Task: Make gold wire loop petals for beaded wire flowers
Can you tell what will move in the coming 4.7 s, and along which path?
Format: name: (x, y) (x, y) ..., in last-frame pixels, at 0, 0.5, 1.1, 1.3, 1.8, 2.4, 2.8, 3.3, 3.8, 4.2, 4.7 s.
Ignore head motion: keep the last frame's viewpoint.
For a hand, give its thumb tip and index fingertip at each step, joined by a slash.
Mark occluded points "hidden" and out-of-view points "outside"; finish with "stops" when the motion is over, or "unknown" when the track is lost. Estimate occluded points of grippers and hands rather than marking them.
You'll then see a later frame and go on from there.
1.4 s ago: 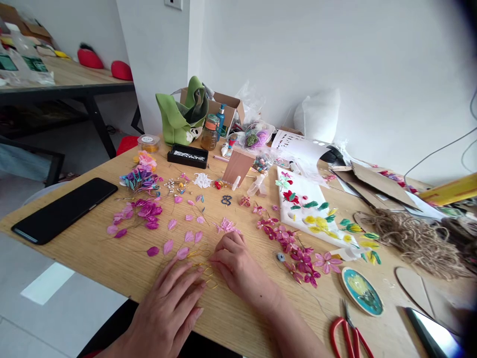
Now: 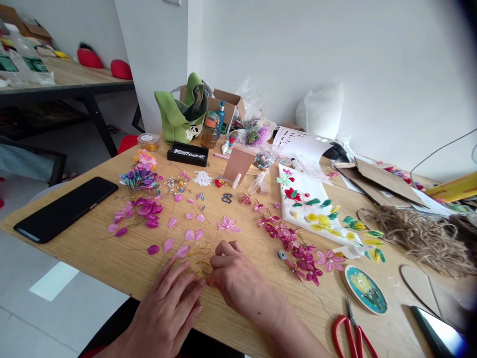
gold wire loop petals: (204, 272) (206, 273) (203, 273) (207, 273) (207, 265) (206, 265) (205, 266) (206, 266) (205, 262) stops
left hand: (197, 301)/(207, 287) (195, 302)/(206, 286) (189, 298)/(203, 278) (194, 286)/(204, 268) (202, 279)/(206, 260) (203, 283)/(207, 266) (204, 284)/(207, 266) (204, 284)/(207, 267) (201, 283)/(207, 267) (201, 282)/(206, 263) (205, 283)/(206, 261)
right hand: (206, 286)/(220, 294) (213, 271)/(218, 283) (208, 280)/(211, 292) (213, 268)/(212, 279) (215, 254)/(210, 264) (208, 259)/(210, 270) (207, 257)/(214, 272) (209, 258)/(211, 271) (213, 251)/(207, 260) (215, 253)/(208, 262) (210, 249)/(206, 259)

